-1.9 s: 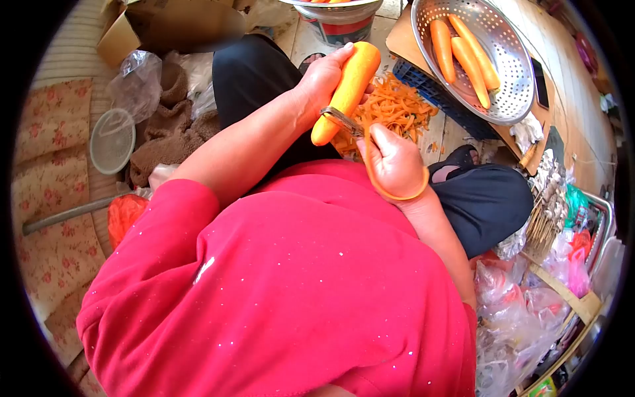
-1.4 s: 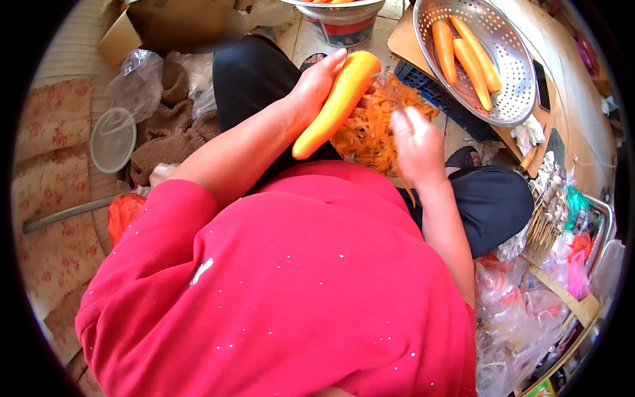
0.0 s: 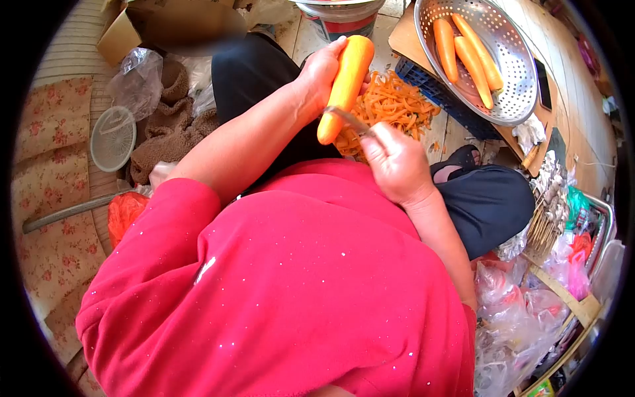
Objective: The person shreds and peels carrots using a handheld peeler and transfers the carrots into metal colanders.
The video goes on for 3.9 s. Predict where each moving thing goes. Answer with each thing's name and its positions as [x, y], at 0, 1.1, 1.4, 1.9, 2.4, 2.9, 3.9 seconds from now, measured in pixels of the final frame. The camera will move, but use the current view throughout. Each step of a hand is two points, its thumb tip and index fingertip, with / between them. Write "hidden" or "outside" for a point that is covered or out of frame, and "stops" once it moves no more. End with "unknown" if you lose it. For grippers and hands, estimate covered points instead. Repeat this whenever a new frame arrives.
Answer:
metal vegetable peeler: [352, 121] [419, 82] [356, 115] [349, 123] [403, 88] [428, 77] [359, 113]
large thick carrot: [346, 88] [339, 104] [353, 95] [350, 85] [345, 97] [345, 109] [353, 94]
left hand: [345, 37]/[368, 59] [351, 50]/[376, 74] [360, 38]/[379, 63] [351, 31]/[372, 54] [356, 36]/[380, 62] [372, 56]/[391, 86] [362, 39]/[383, 67]
right hand: [366, 137]/[376, 143] [423, 99]/[423, 111] [368, 129]/[378, 132] [364, 137]/[376, 139] [407, 104]/[411, 117] [427, 91]/[430, 104] [370, 131]/[381, 134]

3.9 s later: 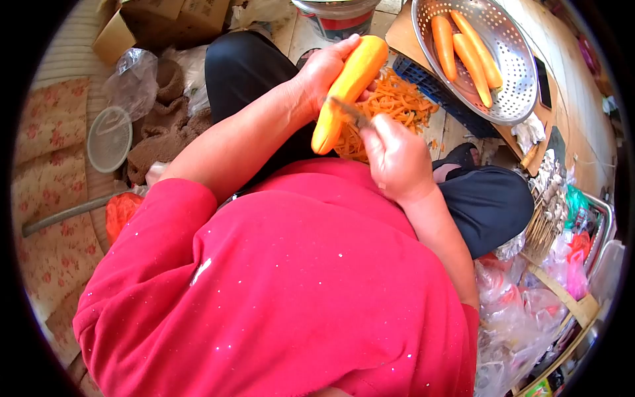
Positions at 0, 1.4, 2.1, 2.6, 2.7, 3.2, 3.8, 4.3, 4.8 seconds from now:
metal vegetable peeler: [353, 113] [357, 102] [405, 80] [390, 84] [387, 87] [393, 95] [384, 102] [390, 107] [394, 111]
large thick carrot: [347, 92] [331, 110] [322, 113] [322, 115] [323, 117] [329, 120] outside outside outside
left hand: [357, 37]/[379, 65] [347, 57]/[370, 84] [352, 59]/[374, 97] [351, 60]/[372, 91] [352, 65]/[374, 95] [357, 65]/[380, 102] outside outside [448, 38]/[442, 12]
right hand: [364, 132]/[376, 134] [370, 119]/[377, 122] [411, 98]/[408, 107] [395, 102]/[397, 112] [391, 105]/[393, 112] [393, 107]/[394, 115] [386, 119]/[390, 122] [393, 124]/[398, 125] [399, 130]/[405, 132]

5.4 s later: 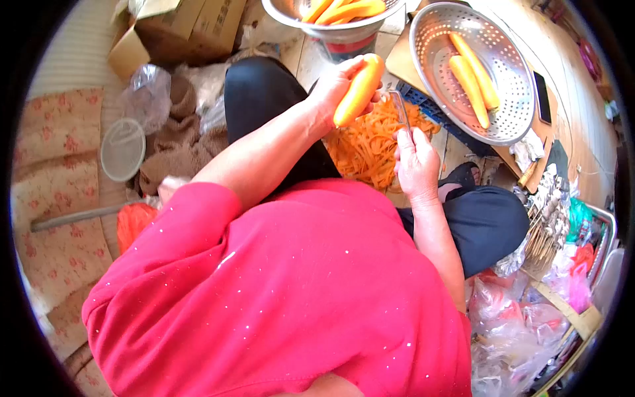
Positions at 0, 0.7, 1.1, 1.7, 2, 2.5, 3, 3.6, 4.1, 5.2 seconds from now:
metal vegetable peeler: [403, 113] [339, 152] [381, 133] [351, 153] [394, 123] [346, 154] [374, 133] [383, 129] [408, 117] [403, 122]
short orange carrot: [359, 90] [355, 118] [337, 152] [347, 126] [345, 149] [347, 123] [342, 130] [343, 131] [344, 143] [347, 156]
left hand: [361, 58]/[378, 79] [355, 87]/[374, 106] [351, 118]/[367, 137] [347, 86]/[370, 104] [359, 111]/[375, 130] [347, 88]/[366, 106] [349, 93]/[369, 110] [348, 95]/[365, 110] [355, 105]/[373, 124] [364, 117]/[377, 138]
right hand: [401, 132]/[397, 144] [351, 167]/[359, 169] [390, 147]/[389, 150] [363, 170]/[373, 174] [396, 142]/[397, 148] [357, 169]/[366, 171] [380, 152]/[382, 154] [385, 148]/[389, 155] [411, 135]/[409, 145] [406, 136]/[408, 146]

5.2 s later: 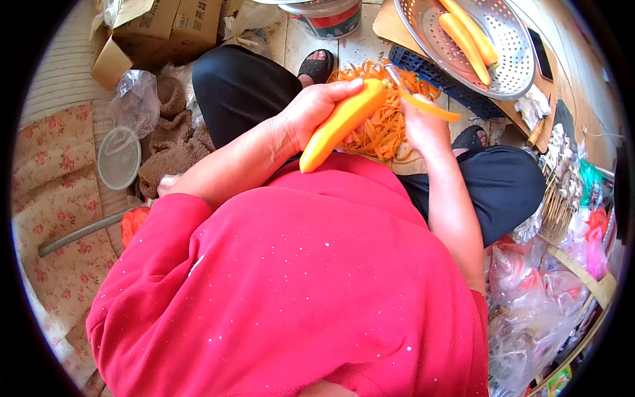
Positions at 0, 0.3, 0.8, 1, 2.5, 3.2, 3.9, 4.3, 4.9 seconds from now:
metal vegetable peeler: [399, 82] [351, 106] [370, 91] [345, 114] [399, 83] [404, 85] [390, 83] [383, 89] [404, 93]
short orange carrot: [342, 123] [336, 88] [333, 93] [339, 89] [344, 125] [338, 121] [344, 116] [336, 104] [337, 129]
left hand: [354, 79]/[372, 100] [331, 50]/[353, 67] [332, 54]/[355, 70] [334, 51]/[356, 67] [361, 76]/[384, 105] [342, 77]/[360, 94] [349, 71]/[372, 93] [339, 64]/[364, 81] [351, 85]/[372, 118]
right hand: [404, 96]/[407, 108] [365, 124]/[374, 128] [379, 110]/[387, 119] [359, 129]/[368, 131] [400, 98]/[403, 102] [407, 99]/[410, 110] [393, 101]/[397, 112] [388, 107]/[394, 116] [406, 106]/[409, 114]

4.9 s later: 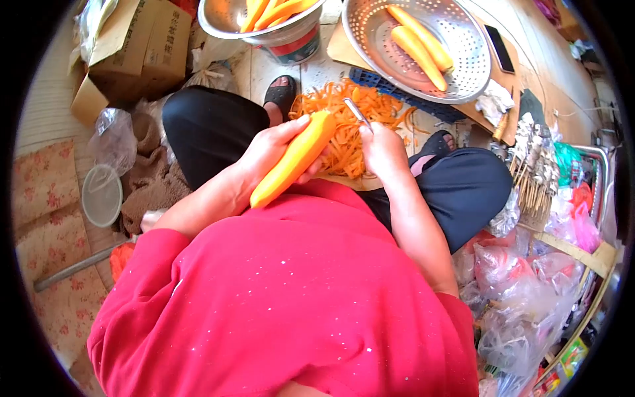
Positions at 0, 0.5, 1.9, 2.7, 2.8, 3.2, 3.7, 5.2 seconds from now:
metal vegetable peeler: [358, 113] [340, 132] [357, 115] [356, 101] [333, 112] [307, 145] [369, 106] [345, 98]
short orange carrot: [294, 159] [272, 19] hidden hidden hidden hidden hidden hidden
medium tapered carrot: [420, 57] [420, 57] [427, 56] [334, 111] [325, 116] [312, 104] [304, 142] [300, 121]
left hand: [303, 115]/[326, 143] [283, 1]/outside [410, 42]/[426, 37] [314, 76]/[333, 83] [313, 73]/[331, 86] [299, 70]/[322, 83] [308, 99]/[332, 119] [293, 76]/[318, 90]
right hand: [362, 126]/[366, 133] [345, 146]/[353, 149] [364, 140]/[369, 140] [335, 126]/[336, 113] [326, 134]/[328, 123] [318, 156]/[326, 153] [372, 117]/[372, 132] [348, 113]/[355, 122]

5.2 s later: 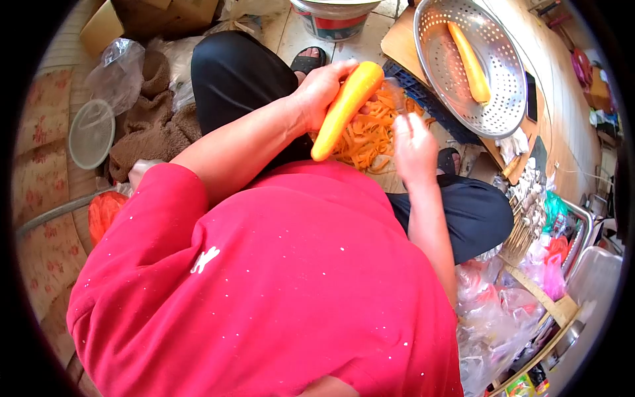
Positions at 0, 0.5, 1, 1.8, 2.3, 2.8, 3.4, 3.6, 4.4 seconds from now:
metal vegetable peeler: [399, 101] [414, 98] [396, 100] [410, 93] [407, 95] [401, 100] [396, 100] [410, 94] [366, 121]
medium tapered carrot: [346, 108] [351, 123] [352, 117] [348, 115] [352, 125] [354, 116] [355, 116] [350, 120] [352, 99]
left hand: [355, 61]/[374, 83] [374, 80]/[382, 106] [371, 71]/[383, 95] [363, 69]/[381, 92] [377, 83]/[384, 109] [376, 72]/[384, 95] [375, 70]/[383, 95] [373, 75]/[385, 99] [361, 56]/[376, 77]
right hand: [399, 118]/[399, 126] [414, 113]/[415, 121] [397, 114]/[399, 122] [412, 113]/[413, 120] [411, 109]/[412, 116] [400, 121]/[397, 120] [394, 118]/[398, 125] [413, 111]/[412, 121] [375, 142]/[380, 142]

